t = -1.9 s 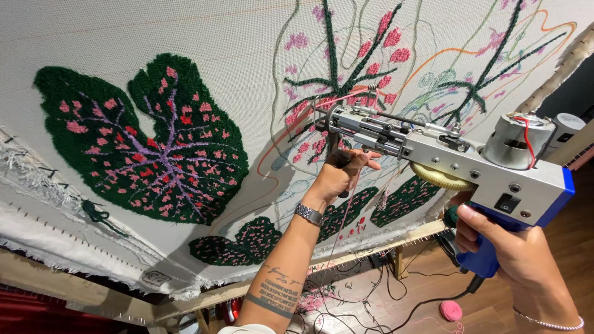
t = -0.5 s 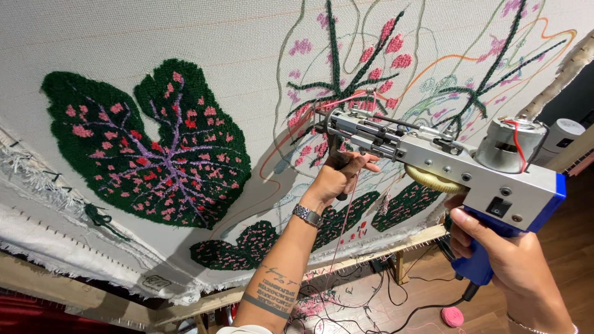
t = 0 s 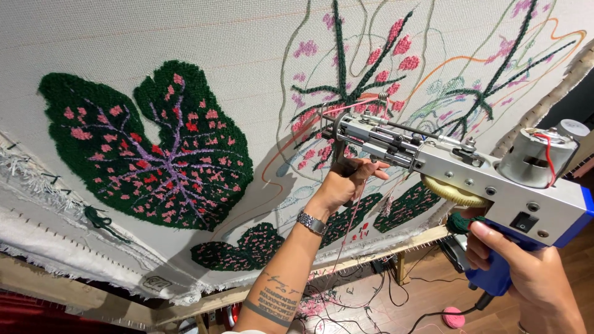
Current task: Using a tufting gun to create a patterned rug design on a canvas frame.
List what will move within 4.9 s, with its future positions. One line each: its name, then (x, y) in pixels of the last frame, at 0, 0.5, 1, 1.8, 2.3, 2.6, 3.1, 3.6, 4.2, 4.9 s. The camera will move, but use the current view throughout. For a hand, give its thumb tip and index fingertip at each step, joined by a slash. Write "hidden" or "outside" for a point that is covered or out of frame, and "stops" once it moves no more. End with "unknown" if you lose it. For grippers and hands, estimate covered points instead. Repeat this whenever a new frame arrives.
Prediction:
silver and blue tufting gun: (467, 180) (463, 180) (439, 168) (418, 170) (418, 164) (427, 163) (454, 175) (466, 183) (444, 171) (423, 168)
left hand: (375, 163)/(384, 170) (373, 162)/(382, 170) (358, 151)/(369, 158) (349, 151)/(344, 163) (352, 151)/(359, 155) (355, 149)/(354, 157) (367, 159)/(368, 168) (377, 170)/(385, 175) (369, 164)/(376, 167) (355, 153)/(340, 161)
right hand: (477, 226)/(476, 223) (473, 226)/(473, 222) (445, 214)/(439, 206) (420, 211)/(419, 208) (420, 208)/(422, 209) (429, 207)/(432, 206) (464, 222)/(464, 221) (476, 231)/(477, 230) (456, 218)/(445, 209) (425, 214)/(422, 206)

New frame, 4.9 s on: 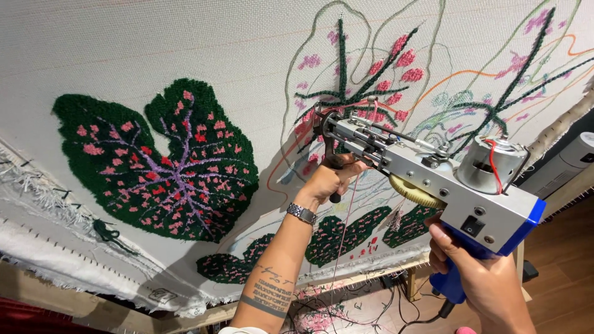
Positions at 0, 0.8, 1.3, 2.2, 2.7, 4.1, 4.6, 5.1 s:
silver and blue tufting gun: (434, 184) (445, 189) (497, 203) (409, 241) (378, 237) (458, 252) (481, 251) (479, 241)
left hand: (363, 166)/(348, 174) (368, 168)/(376, 162) (391, 197)/(403, 184) (344, 236)/(341, 234) (320, 240)/(312, 245) (388, 258)/(379, 253) (406, 262)/(398, 255) (434, 274)/(415, 251)
right hand: (437, 233)/(434, 224) (448, 234)/(446, 226) (513, 260)/(493, 242) (436, 285)/(432, 282) (411, 278)/(409, 276) (495, 299)/(488, 298) (514, 294)/(480, 279) (505, 274)/(478, 273)

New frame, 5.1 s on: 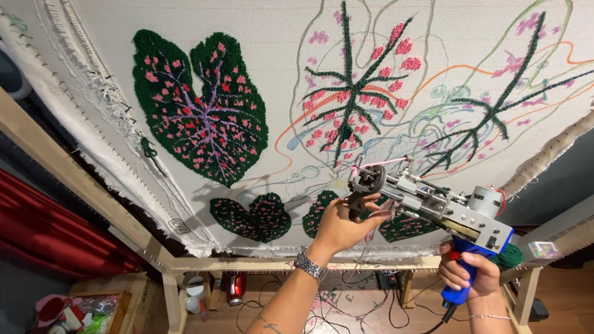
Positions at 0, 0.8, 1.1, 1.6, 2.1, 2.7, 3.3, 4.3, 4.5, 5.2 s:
silver and blue tufting gun: (441, 211) (472, 218) stops
left hand: (384, 219)/(376, 202) (359, 166)/(361, 162) (358, 166)/(361, 167) (366, 162)/(370, 158) (364, 161)/(368, 161) (360, 164)/(366, 166) (349, 161)/(355, 164) (356, 160)/(359, 160) (352, 158)/(353, 159) (339, 156)/(345, 148)
right hand: (469, 255)/(444, 251) (497, 264)/(469, 249) (494, 263)/(465, 249) (493, 263)/(466, 249) (490, 265)/(463, 248) stops

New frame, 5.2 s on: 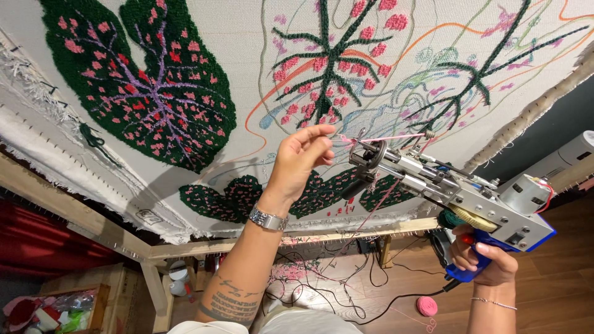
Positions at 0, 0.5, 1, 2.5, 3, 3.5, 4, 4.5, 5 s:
silver and blue tufting gun: (464, 196) (461, 193) (447, 188) (459, 116) (442, 108) (403, 109) (409, 106) (455, 129) (483, 132)
left hand: (327, 141)/(333, 131) (334, 148)/(340, 136) (324, 160)/(329, 143) (370, 115)/(368, 121) (362, 110)/(360, 113) (358, 103)/(352, 98) (357, 98)/(357, 94) (378, 122)/(383, 119) (347, 89)/(347, 88)
right hand: (485, 249)/(457, 231) (484, 245)/(455, 227) (477, 237)/(448, 220) (467, 179)/(452, 159) (447, 166)/(437, 147) (399, 158)/(398, 148) (407, 156)/(406, 148) (459, 187)/(455, 167) (490, 203)/(483, 181)

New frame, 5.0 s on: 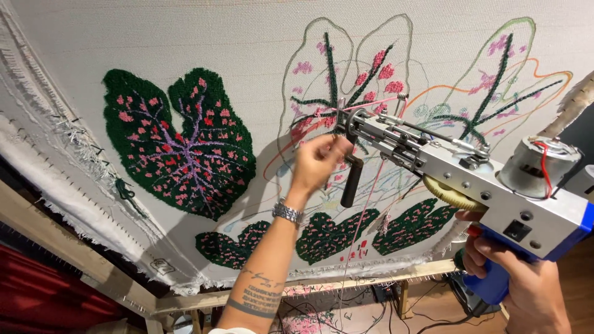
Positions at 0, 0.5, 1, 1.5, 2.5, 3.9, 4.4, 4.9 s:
silver and blue tufting gun: (467, 181) (456, 185) (454, 180) (441, 172) (430, 167) (431, 177) (452, 193) (433, 175)
left hand: (346, 146)/(345, 145) (316, 115)/(313, 114) (311, 141)/(309, 144) (366, 178)/(371, 173) (360, 174)/(364, 180) (366, 170)/(366, 159) (375, 190)/(377, 188) (370, 181)/(370, 182)
right hand: (484, 245)/(475, 225) (475, 249)/(468, 238) (473, 247)/(462, 228) (457, 233)/(445, 208) (443, 220)/(432, 196) (447, 233)/(442, 213) (469, 252)/(462, 235) (450, 231)/(439, 214)

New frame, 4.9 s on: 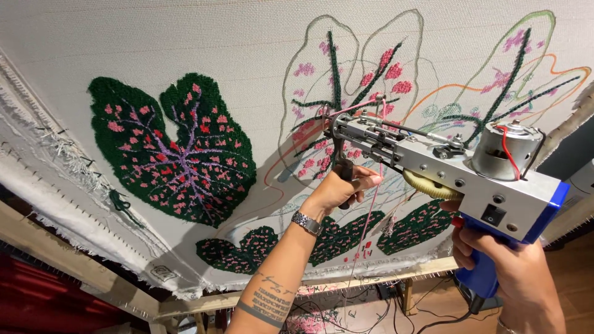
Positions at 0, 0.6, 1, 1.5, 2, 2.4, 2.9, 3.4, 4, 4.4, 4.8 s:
silver and blue tufting gun: (445, 173) (419, 168) (422, 166) (456, 177) (454, 183) (448, 176) (429, 170) (423, 170) (442, 175) (470, 186) (480, 192)
left hand: (378, 179)/(378, 180) (367, 160)/(366, 160) (367, 154)/(366, 151) (377, 169)/(383, 162) (379, 182)/(383, 187) (380, 179)/(382, 181) (375, 166)/(378, 165) (367, 156)/(367, 156) (376, 169)/(379, 164) (379, 168)/(389, 166) (314, 126)/(303, 119)
right hand: (466, 233)/(453, 214) (432, 222)/(428, 207) (434, 218)/(432, 201) (471, 239)/(462, 221) (475, 248)/(463, 226) (469, 235)/(457, 215) (448, 223)/(446, 199) (438, 222)/(433, 208) (460, 234)/(449, 216) (491, 254)/(479, 237) (499, 263)/(483, 240)

